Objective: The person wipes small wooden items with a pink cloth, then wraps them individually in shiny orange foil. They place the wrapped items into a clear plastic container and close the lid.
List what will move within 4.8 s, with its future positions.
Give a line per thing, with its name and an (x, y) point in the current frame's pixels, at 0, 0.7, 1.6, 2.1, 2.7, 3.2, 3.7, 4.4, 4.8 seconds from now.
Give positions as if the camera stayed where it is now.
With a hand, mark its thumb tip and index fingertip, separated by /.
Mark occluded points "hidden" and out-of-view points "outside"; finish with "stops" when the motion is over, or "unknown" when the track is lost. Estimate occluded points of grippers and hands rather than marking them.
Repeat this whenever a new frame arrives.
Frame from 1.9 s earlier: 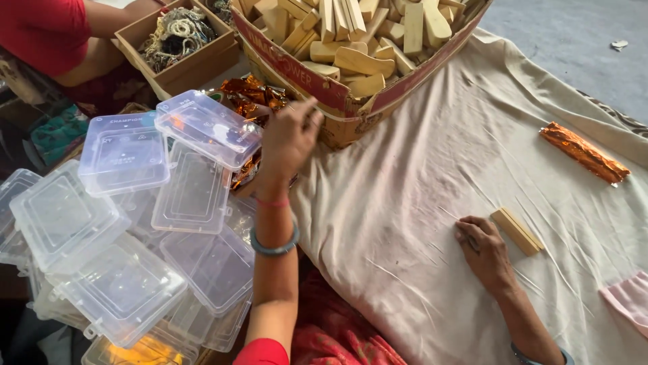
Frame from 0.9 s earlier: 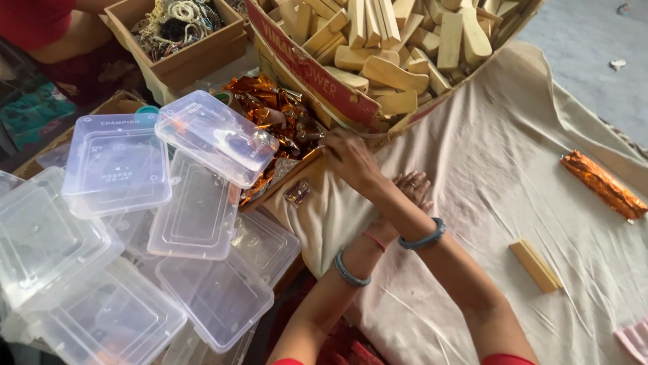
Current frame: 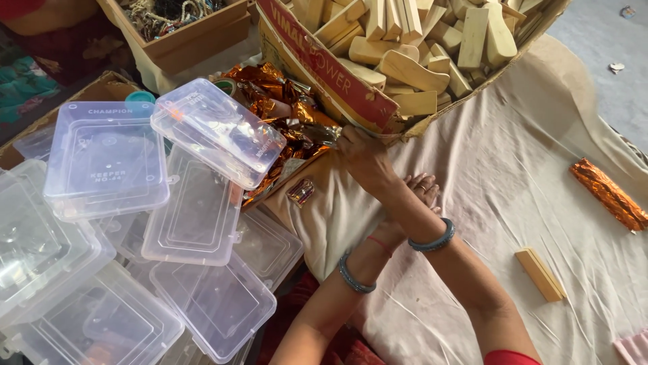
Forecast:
orange and silver foil sheet: (322, 133) (412, 202) (517, 291) (492, 288) (501, 289) (475, 301) (480, 294) (498, 301) (517, 305)
small wooden block stack: (541, 275) (541, 275) (541, 275) (541, 275) (541, 275) (541, 275) (541, 275) (549, 278) (563, 285)
left hand: (437, 208)/(435, 184) (440, 209)/(441, 181) (532, 324)/(551, 260) (494, 258)/(495, 265) (491, 263)/(488, 267) (494, 262)/(479, 266) (487, 278)/(490, 247) (509, 297)/(524, 258) (529, 306)/(538, 266)
right hand: (340, 150)/(341, 144) (445, 201)/(444, 195) (521, 298)/(530, 302) (545, 287)/(535, 282) (497, 282)/(501, 267) (470, 281)/(494, 258) (505, 289)/(528, 274) (554, 287)/(570, 280) (557, 297)/(578, 301)

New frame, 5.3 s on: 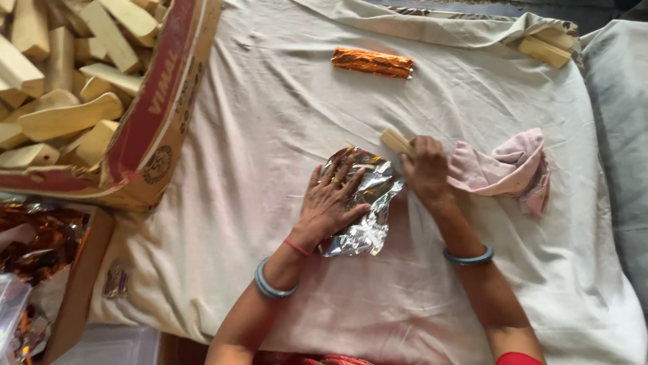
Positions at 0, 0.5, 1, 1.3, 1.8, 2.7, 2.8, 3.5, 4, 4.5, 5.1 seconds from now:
orange and silver foil sheet: (362, 203) (358, 203) (360, 209) (351, 214) (354, 213) (355, 214) (355, 214) (354, 214) (352, 218) (356, 217) (355, 212)
small wooden block stack: (398, 144) (406, 149) (349, 180) (353, 176) (344, 179) (346, 182) (346, 181) (350, 185) stops
left hand: (369, 210)/(362, 169) (369, 207)/(358, 165) (366, 197)/(353, 158) (351, 203)/(317, 149) (354, 206)/(334, 150) (347, 191)/(334, 149) (348, 192)/(335, 149) (338, 182)/(344, 172) (338, 185)/(340, 179) (344, 184)/(335, 183) (344, 184)/(343, 168)
right hand: (401, 159)/(410, 149) (401, 154)/(414, 138) (360, 188)/(360, 170) (367, 183)/(364, 162) (362, 186)/(357, 168) (367, 182)/(370, 164) (366, 180)/(367, 175) (368, 186)/(370, 175) (368, 180)/(372, 172) stops

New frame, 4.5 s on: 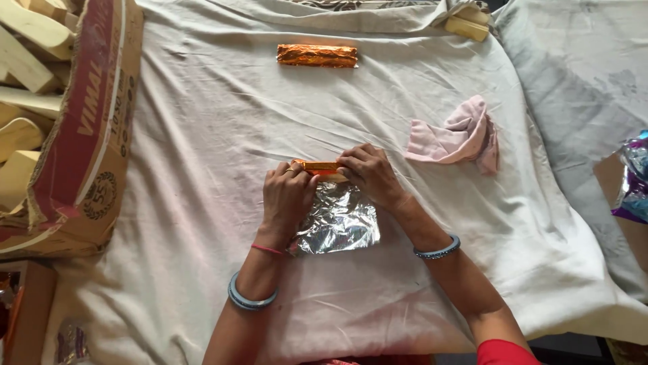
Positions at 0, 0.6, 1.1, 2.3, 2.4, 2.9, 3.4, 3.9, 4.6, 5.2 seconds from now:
orange and silver foil sheet: (335, 208) (333, 204) (332, 195) (333, 183) (332, 183) (332, 183) (331, 182) (327, 176) (326, 177) (325, 181)
left hand: (318, 177)/(308, 178) (317, 178)/(313, 162) (314, 177)/(314, 155) (336, 206)/(330, 189) (326, 190)/(319, 190) (303, 171)/(299, 171) (305, 160)/(293, 167) (289, 154)/(285, 163) (307, 175)/(294, 175) (298, 174)/(295, 174)

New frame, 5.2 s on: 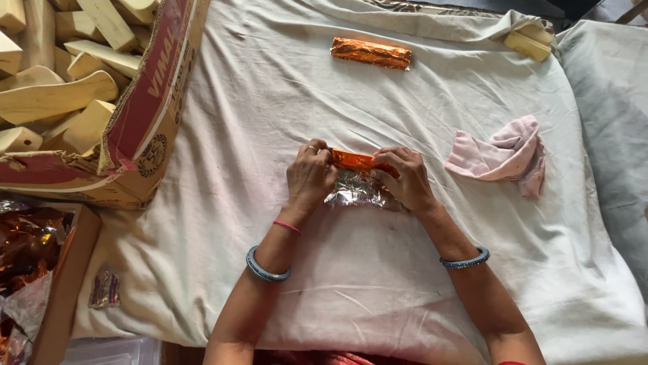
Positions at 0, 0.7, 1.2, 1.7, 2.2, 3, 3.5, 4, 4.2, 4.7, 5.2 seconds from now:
orange and silver foil sheet: (357, 177) (362, 177) (363, 177) (352, 176) (357, 178) (352, 176) (357, 176) (354, 177) (357, 180) (349, 136) (354, 61)
left hand: (331, 167)/(328, 166) (342, 162)/(336, 142) (343, 166)/(346, 152) (306, 165)/(314, 144) (339, 175)/(339, 155) (314, 170)/(323, 135) (340, 176)/(337, 165) (343, 182)/(335, 166) (340, 187)/(339, 164) (343, 193)/(357, 159) (344, 195)/(354, 176)
right hand: (369, 174)/(374, 162) (370, 173)/(376, 158) (374, 174)/(375, 154) (374, 171)/(375, 157) (373, 173)/(376, 157) (373, 175)/(374, 159) (372, 179)/(375, 165) (369, 183)/(375, 174) (369, 186)/(371, 169) (369, 150)/(373, 134) (378, 82)/(386, 65)

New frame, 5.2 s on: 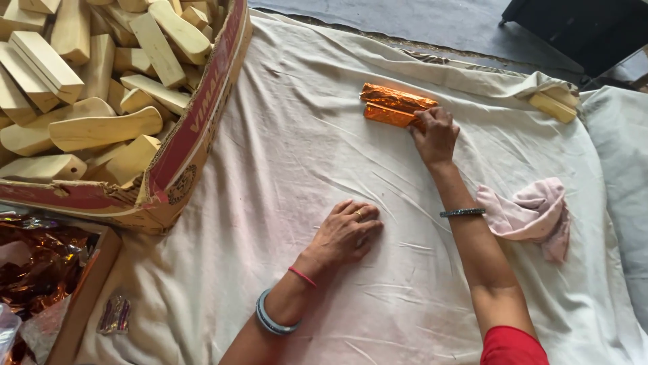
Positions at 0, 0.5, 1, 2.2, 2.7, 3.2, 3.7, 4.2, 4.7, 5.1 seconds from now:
orange and silver foil sheet: (393, 116) (406, 124) stops
pink cloth: (526, 215) (526, 215) (526, 215) (511, 209) (418, 185) (219, 259) (248, 312) (479, 181) (546, 174) (584, 174)
left hand: (368, 243)/(379, 224) (368, 242)/(378, 226) (386, 283)/(394, 246) outside/(402, 346) outside outside outside outside/(416, 361) outside/(421, 364) outside
right hand: (406, 129)/(416, 114) (409, 141)/(427, 116) (451, 198)/(461, 178) (497, 223)/(525, 190) (402, 189)/(411, 165) (245, 203)/(230, 212) (261, 307)/(224, 310) (495, 189)/(493, 175) (533, 182)/(545, 181) (562, 179)/(569, 171)

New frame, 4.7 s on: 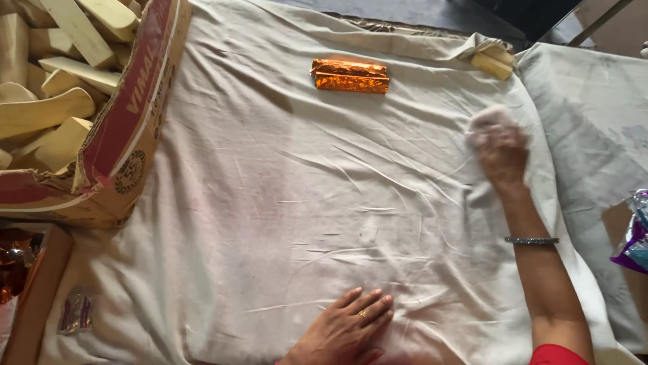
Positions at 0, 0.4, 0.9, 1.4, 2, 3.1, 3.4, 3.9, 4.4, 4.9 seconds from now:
pink cloth: (489, 125) (522, 121) (371, 113) (490, 135) (330, 244) hidden hidden hidden hidden (490, 193)
left hand: (380, 354)/(390, 311) (374, 344)/(396, 330) (378, 357)/(394, 331) (381, 364)/(396, 336) (379, 360)/(388, 339) (382, 346)/(390, 325) (352, 310)/(356, 268) (49, 292)/outside outside outside
right hand: (481, 136)/(492, 134) (506, 129)/(511, 122) (368, 131)/(361, 117) (490, 149)/(492, 140) (344, 240)/(333, 234) (389, 150)/(400, 134) (327, 171)/(329, 144) (335, 180)/(335, 157) stops

